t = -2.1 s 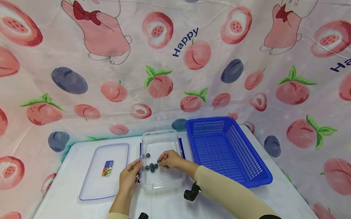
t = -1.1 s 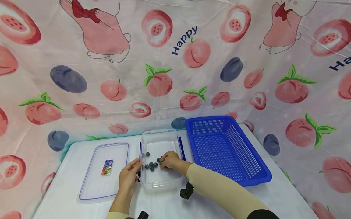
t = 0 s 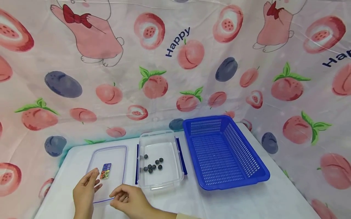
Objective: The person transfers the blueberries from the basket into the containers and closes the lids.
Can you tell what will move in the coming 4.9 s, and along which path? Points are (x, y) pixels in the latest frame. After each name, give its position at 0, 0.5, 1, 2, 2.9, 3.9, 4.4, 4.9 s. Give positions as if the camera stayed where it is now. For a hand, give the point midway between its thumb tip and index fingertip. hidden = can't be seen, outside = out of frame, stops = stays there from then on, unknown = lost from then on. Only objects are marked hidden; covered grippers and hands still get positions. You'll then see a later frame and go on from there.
clear plastic lid with blue trim and label: (105, 173) (105, 173) (105, 173) (101, 178) (93, 181) (98, 171) (124, 161) (149, 156)
left hand: (100, 167) (78, 182) (83, 183) (84, 186) (74, 188) (78, 180) (105, 168) (130, 162)
right hand: (112, 197) (116, 180) (124, 175) (123, 178) (118, 178) (124, 167) (148, 158) (170, 154)

